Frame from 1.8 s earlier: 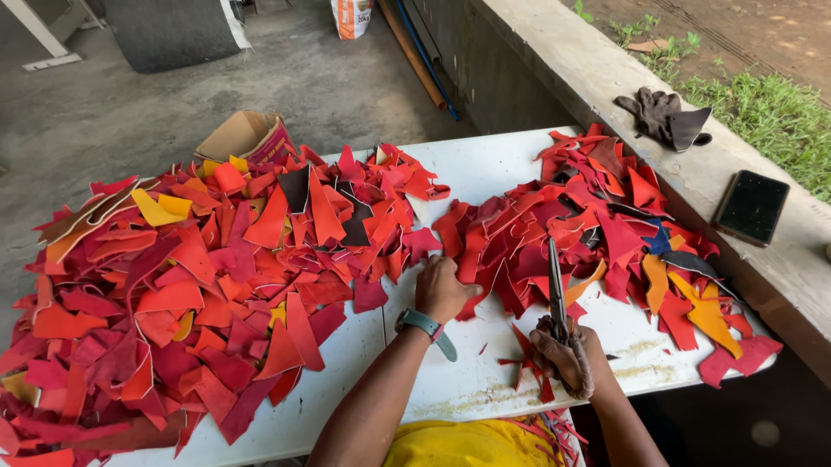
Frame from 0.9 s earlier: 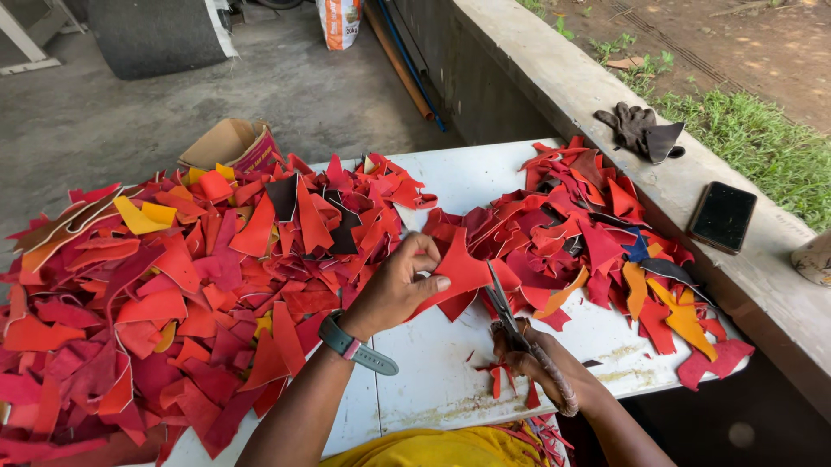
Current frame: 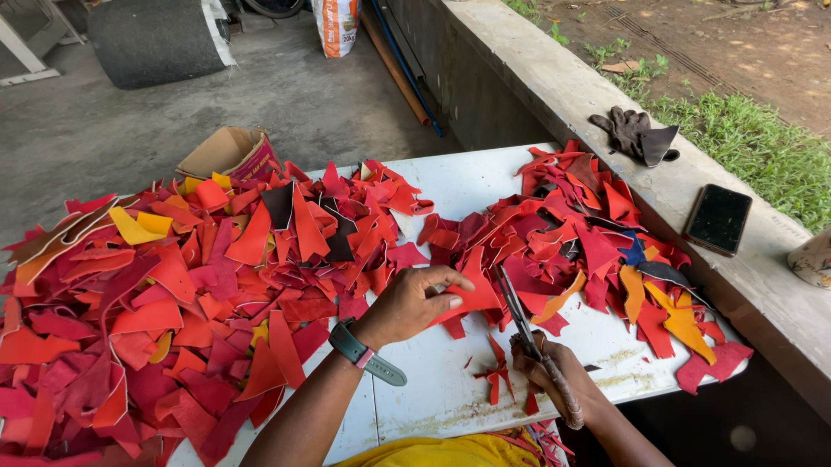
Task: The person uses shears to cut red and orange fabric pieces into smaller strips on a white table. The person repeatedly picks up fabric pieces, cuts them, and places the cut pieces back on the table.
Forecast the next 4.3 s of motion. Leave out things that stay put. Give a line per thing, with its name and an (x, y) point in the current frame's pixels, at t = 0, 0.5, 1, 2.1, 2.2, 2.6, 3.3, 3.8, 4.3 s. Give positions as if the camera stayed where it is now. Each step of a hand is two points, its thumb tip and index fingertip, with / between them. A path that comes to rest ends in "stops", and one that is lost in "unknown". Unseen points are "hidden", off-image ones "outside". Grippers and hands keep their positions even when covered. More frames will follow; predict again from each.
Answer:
large metal shears with wrapped handle: (528, 340) (540, 332) (524, 306) (503, 325) (487, 332) (459, 336) stops
tapered red-orange fabric piece: (473, 288) (490, 301) (459, 288) (430, 248) (427, 242) (417, 234) (433, 248) (442, 269) (437, 277)
left hand: (457, 304)/(469, 290) (472, 323)/(488, 303) (453, 294)/(442, 250) (431, 265)/(438, 235) (429, 260)/(431, 224) (424, 257)/(421, 215) (437, 274)/(440, 231) (448, 292)/(450, 250) (435, 279)/(437, 223)
right hand: (516, 363)/(519, 364) (522, 347)/(527, 367) (471, 335)/(486, 323) (486, 345)/(482, 349) (472, 356)/(467, 353) (445, 359)/(442, 351) (447, 356)/(453, 369) stops

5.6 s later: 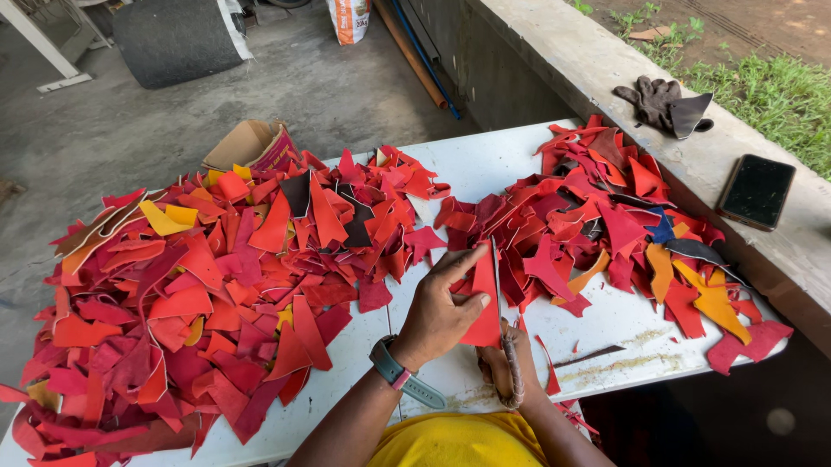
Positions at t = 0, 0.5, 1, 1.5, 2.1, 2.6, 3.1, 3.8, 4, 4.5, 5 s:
large metal shears with wrapped handle: (503, 322) (506, 317) (563, 296) (627, 282) (623, 281) (608, 288) (618, 286) (552, 290) (553, 291) (586, 285) (562, 288)
tapered red-orange fabric piece: (484, 298) (488, 314) (326, 203) (296, 214) stops
small notched red-orange fabric piece: (454, 295) (454, 295) (454, 295) (454, 295) (454, 295) (501, 312) (484, 308) (499, 305) (507, 325) (490, 290) (474, 284)
left hand: (481, 296)/(484, 240) (489, 306)/(490, 255) (323, 195)/(325, 152) (400, 243)/(397, 233) (496, 342)/(483, 304) (495, 304)/(491, 288) (472, 313)/(463, 291) (490, 318)/(492, 265) (495, 328)/(498, 295) (485, 326)/(498, 282) (464, 306)/(480, 275)
right hand: (480, 345)/(482, 348) (487, 328)/(483, 340) (539, 304)/(534, 318) (600, 284)/(595, 306) (600, 284)/(593, 301) (586, 286)/(578, 305) (590, 286)/(584, 301) (505, 329)/(511, 313) (511, 331)/(519, 312) (530, 308)/(529, 301) (522, 304)/(514, 310)

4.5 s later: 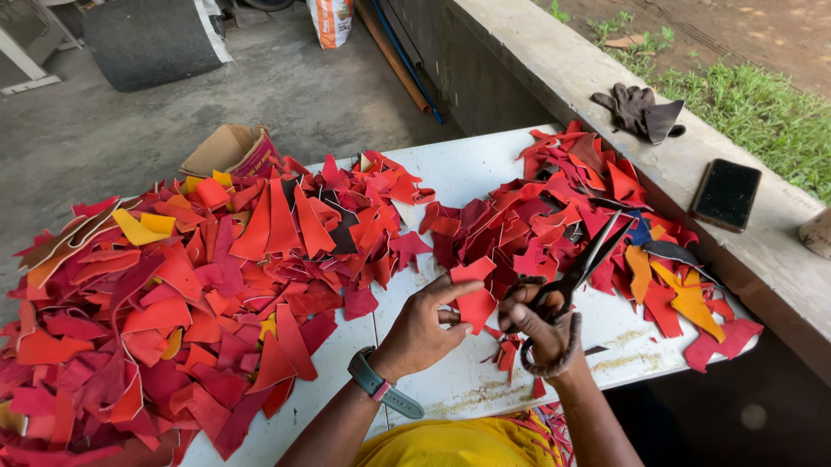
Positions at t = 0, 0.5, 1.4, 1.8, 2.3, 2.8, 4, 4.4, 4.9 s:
large metal shears with wrapped handle: (569, 285) (546, 288) (500, 310) (546, 297) (546, 291) (540, 267) (482, 320) (487, 320) (493, 320)
small notched red-orange fabric piece: (474, 293) (457, 288) (453, 283) (476, 286) (491, 314) (479, 328) (449, 246) (459, 268) (463, 288)
left hand: (470, 328)/(483, 284) (450, 309)/(465, 277) (459, 289)/(462, 259) (486, 301)/(471, 260) (477, 319)/(469, 288) (476, 333)/(490, 307) (455, 268)/(455, 211) (463, 287)/(462, 232) (469, 306)/(472, 252)
right hand: (515, 309)/(514, 302) (507, 305)/(499, 311) (478, 323)/(482, 346) (485, 317)/(482, 318) (510, 326)/(514, 321) (505, 300)/(507, 293) (464, 335)/(465, 343) (466, 333)/(467, 340) (472, 329)/(475, 351)

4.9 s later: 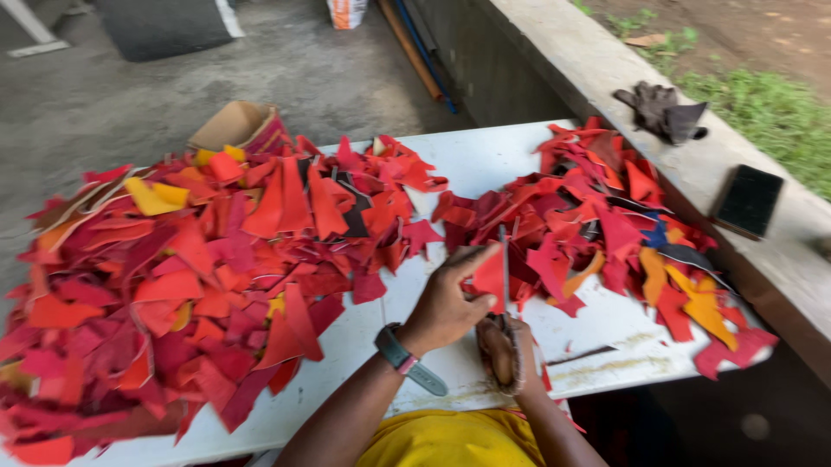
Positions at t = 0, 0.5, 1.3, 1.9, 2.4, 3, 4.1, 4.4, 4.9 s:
large metal shears with wrapped handle: (506, 314) (599, 311) (604, 310) (598, 311) (606, 315) (591, 256) (584, 268) (585, 280) (570, 292)
small notched red-orange fabric piece: (490, 276) (252, 158) (274, 189) stops
long branched red-orange fabric piece: hidden hidden hidden (524, 252) (481, 226) (486, 302) (489, 262) (491, 272) (484, 280)
left hand: (488, 297)/(496, 243) (276, 186)/(271, 140) (496, 305)/(496, 304) (515, 248)/(512, 236) (475, 209)/(472, 180) (489, 288)/(509, 241) (433, 278)/(423, 228) (430, 286)/(425, 239) (415, 280)/(428, 269)
right hand: (485, 321)/(486, 343) (573, 314)/(572, 338) (579, 314)/(575, 334) (573, 313)/(570, 338) (574, 313)/(570, 333) (551, 274)/(540, 267) (532, 290)/(540, 282) (531, 302)/(542, 293) (523, 306)/(532, 300)

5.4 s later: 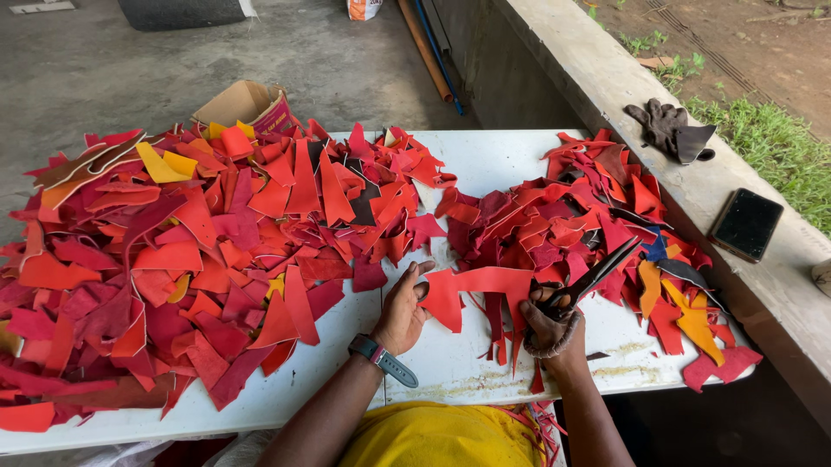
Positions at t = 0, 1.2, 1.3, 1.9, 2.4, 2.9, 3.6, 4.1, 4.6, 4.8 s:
large metal shears with wrapped handle: (575, 291) (579, 293) (579, 294) (561, 250) (568, 237) (564, 291) (482, 299) (479, 318) stops
long branched red-orange fabric piece: (483, 279) (487, 277) (486, 277) (483, 284) (505, 275) (455, 244) (451, 229) (447, 202) (455, 208) (457, 211)
left hand: (412, 268)/(434, 266) (447, 308)/(446, 273) (448, 306)/(444, 269) (457, 303)/(461, 282) (483, 299)/(481, 288) (454, 264)/(461, 223) (450, 253)/(456, 216) (454, 230)/(451, 180) (463, 246)/(463, 198) (466, 247)/(466, 199)
right hand: (525, 305)/(533, 300) (533, 302)/(539, 296) (532, 302)/(539, 295) (529, 283)/(534, 270) (535, 277)/(535, 263) (531, 308)/(525, 318) (467, 317)/(464, 319) (467, 339)/(461, 328) (463, 322)/(465, 332) (465, 326)/(468, 336)

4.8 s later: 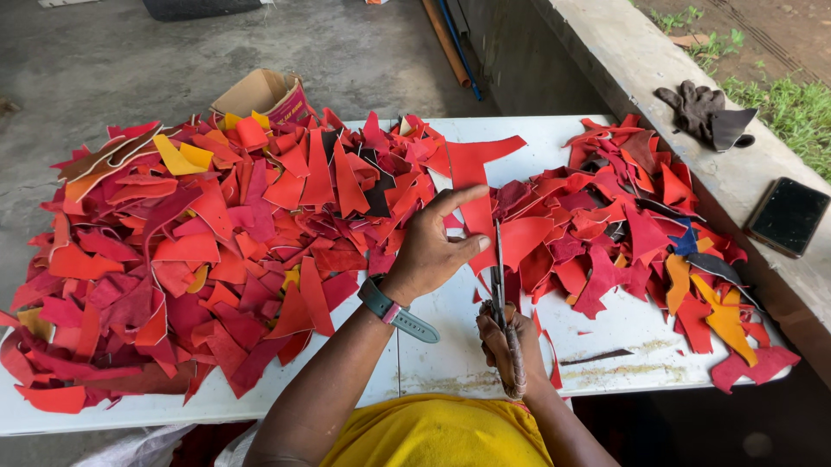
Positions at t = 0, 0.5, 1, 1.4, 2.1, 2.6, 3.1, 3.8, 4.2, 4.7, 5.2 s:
large metal shears with wrapped handle: (501, 309) (500, 306) (520, 306) (527, 300) (524, 301) (627, 281) (587, 290) (549, 298) (511, 308) (514, 309) (524, 304)
long branched red-orange fabric piece: (475, 201) (476, 205) (506, 263) (512, 273) (510, 271) (295, 142) (307, 169) stops
small pointed red-orange fabric offcut: hidden hidden hidden hidden hidden (467, 260) (477, 262) (485, 228) (490, 219) (494, 238) (508, 255)
left hand: (484, 239)/(485, 188) (484, 238)/(481, 193) (503, 259)/(511, 217) (512, 285)/(520, 236) (506, 282)/(513, 230) (306, 161)/(287, 107) (485, 280)/(472, 257) (483, 252)/(484, 217) (493, 236)/(495, 211) (496, 250)/(508, 215) (509, 268)/(518, 230)
right hand: (482, 319)/(484, 329) (479, 317)/(488, 338) (490, 313)/(484, 318) (500, 310)/(500, 318) (500, 313)/(500, 329) (598, 289)/(590, 307) (563, 297)/(559, 312) (530, 315)/(523, 324) (495, 328)/(492, 322) (495, 323)/(494, 327) (505, 320)/(501, 329)

